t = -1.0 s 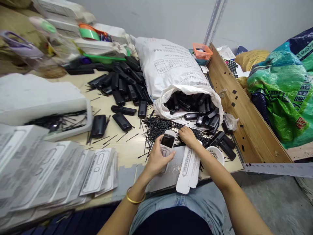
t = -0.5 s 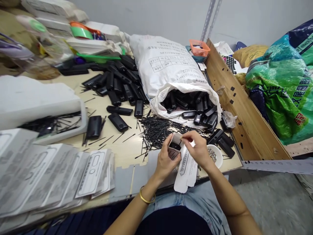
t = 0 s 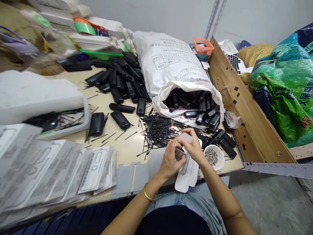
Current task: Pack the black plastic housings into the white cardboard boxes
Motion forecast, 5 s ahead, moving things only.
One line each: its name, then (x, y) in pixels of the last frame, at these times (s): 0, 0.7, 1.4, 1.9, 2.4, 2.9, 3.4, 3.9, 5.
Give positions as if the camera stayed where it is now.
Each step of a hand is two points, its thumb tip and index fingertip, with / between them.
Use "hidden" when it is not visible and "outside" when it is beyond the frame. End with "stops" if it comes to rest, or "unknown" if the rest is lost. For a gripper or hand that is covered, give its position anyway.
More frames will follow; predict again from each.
white cardboard box: (180, 150) (148, 150) hidden hidden hidden hidden hidden hidden hidden
white cardboard box: (184, 171) (184, 171) (184, 171) (184, 171) (184, 171) (184, 171) (182, 158) (186, 165) (162, 143)
black plastic housing: hidden hidden hidden (179, 133) (180, 140) (179, 150) (178, 127) stops
left hand: (181, 154)/(180, 146) (157, 145)/(150, 137) (192, 114)/(193, 112) (179, 127)/(179, 125) (179, 135)/(181, 133) (178, 152)/(175, 143) (190, 148)/(187, 134) (191, 148)/(187, 138) (174, 148)/(165, 135)
right hand: (181, 139)/(183, 133) (181, 151)/(179, 142) (210, 152)/(208, 153) (201, 149)/(200, 149) (196, 148)/(194, 150) (200, 149)/(201, 145) (197, 141)/(200, 143) (196, 139)/(193, 142) (175, 135)/(170, 133)

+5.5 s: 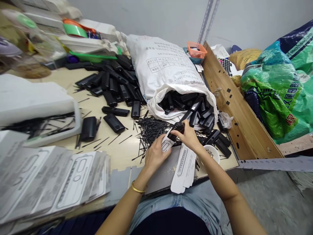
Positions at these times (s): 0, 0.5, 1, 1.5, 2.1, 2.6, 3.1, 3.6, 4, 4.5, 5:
white cardboard box: (166, 145) (163, 143) (170, 138) (179, 150) (179, 145) (176, 145) (172, 148) hidden hidden hidden hidden
black plastic housing: (176, 131) (164, 139) hidden hidden hidden hidden hidden hidden hidden hidden hidden
black plastic housing: hidden hidden hidden hidden hidden hidden hidden hidden (190, 113) (173, 139) (175, 142)
left hand: (169, 147)/(165, 135) (168, 148)/(158, 134) (170, 145)/(169, 130) (181, 154)/(180, 142) (178, 151)/(176, 139) (180, 152)/(173, 136) (176, 152)/(169, 139) (143, 136)/(140, 126) (190, 112)/(189, 110) (173, 134)/(175, 130) (174, 137)/(176, 133)
right hand: (176, 128)/(183, 121) (179, 136)/(179, 137) (192, 134)/(190, 138) (178, 137)/(181, 133) (179, 145)/(181, 136) (177, 147)/(175, 144) (175, 152)/(171, 146) (204, 151)/(202, 152) (208, 152)/(207, 153) (191, 146)/(191, 144) (192, 147)/(190, 148)

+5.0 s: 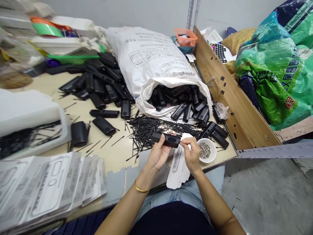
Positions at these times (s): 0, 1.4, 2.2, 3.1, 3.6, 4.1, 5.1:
white cardboard box: (176, 166) (176, 166) (174, 159) (171, 166) (152, 141) (155, 150) (165, 144)
black plastic housing: (166, 140) (155, 139) (164, 123) (164, 123) (170, 123) (164, 140) (163, 141)
left hand: (164, 135)/(167, 130) (158, 134)/(159, 134) (178, 145)/(174, 131) (174, 147)/(168, 133) (156, 144)/(150, 139) (159, 154)/(158, 141) (169, 148)/(160, 132)
right hand: (183, 143)/(180, 144) (187, 147)/(188, 143) (184, 133)/(183, 132) (184, 140)/(182, 140) (180, 126)/(179, 119) (175, 140)/(165, 141) (172, 139)/(169, 141)

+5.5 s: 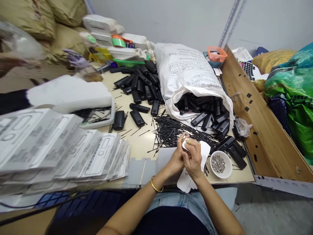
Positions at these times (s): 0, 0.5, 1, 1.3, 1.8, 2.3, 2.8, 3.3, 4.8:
white cardboard box: (186, 145) (187, 149) (97, 146) stops
black plastic housing: hidden hidden (201, 118) (202, 118) (187, 140) (188, 143) (185, 143) (185, 144) (181, 140)
left hand: (192, 155)/(185, 136) (186, 152)/(183, 139) (161, 129)/(159, 120) (199, 124)/(200, 119) (183, 133)/(185, 133) (183, 138)/(187, 137) (185, 138)/(183, 136) (184, 141)/(181, 138) (184, 144)/(181, 137)
right hand: (188, 147)/(187, 146) (192, 152)/(191, 144) (218, 157)/(216, 158) (218, 157)/(216, 158) (204, 151)/(203, 147) (200, 151)/(198, 151) (197, 155)/(194, 157) (196, 155)/(194, 158) (204, 156)/(206, 150)

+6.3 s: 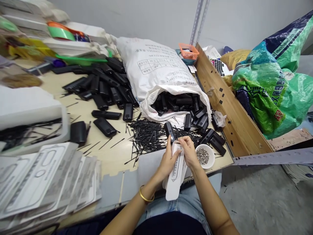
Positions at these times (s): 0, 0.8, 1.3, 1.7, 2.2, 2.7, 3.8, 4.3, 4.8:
white cardboard box: (175, 170) (156, 146) (167, 149) (157, 145) (171, 142) (176, 147) (154, 143) hidden hidden
black plastic housing: (170, 131) (169, 130) (178, 143) (160, 138) (170, 143) hidden hidden hidden hidden
black plastic housing: (187, 122) (187, 122) (187, 122) (187, 122) (187, 122) (187, 122) (187, 122) (187, 122) (180, 119)
left hand: (180, 149)/(171, 135) (166, 152)/(158, 139) (169, 154)/(168, 141) (163, 149)/(155, 137) (175, 147)/(169, 131) (178, 154)/(176, 141) (161, 143)/(153, 133) (178, 127)/(175, 118) (184, 123)/(180, 113)
right hand: (181, 139)/(180, 141) (166, 139)/(168, 134) (184, 143)/(178, 139) (181, 135)/(181, 138) (183, 133)/(186, 124) (177, 139)/(176, 135) (180, 143)/(178, 137) (199, 155)/(197, 157) (204, 148)/(204, 148)

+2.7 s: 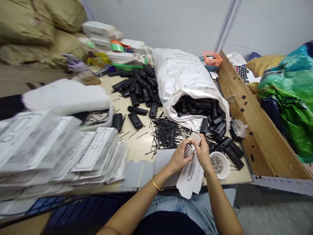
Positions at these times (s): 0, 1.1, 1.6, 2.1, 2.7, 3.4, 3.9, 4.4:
white cardboard box: (190, 148) (172, 140) hidden hidden hidden hidden hidden hidden
black plastic housing: (204, 126) (204, 126) (204, 126) (197, 121) (186, 143) (187, 145) (184, 152) (184, 133)
left hand: (192, 155)/(191, 142) (178, 141)/(172, 130) (195, 129)/(192, 120) (200, 126)/(198, 116) (186, 140)/(190, 137) (186, 141)/(189, 137) (176, 145)/(175, 139) (188, 142)/(182, 127)
right hand: (192, 140)/(192, 136) (195, 145)/(194, 138) (212, 161)/(209, 163) (218, 155)/(218, 155) (201, 152)/(198, 152) (202, 152)/(199, 152) (213, 156)/(211, 154) (202, 155)/(203, 152)

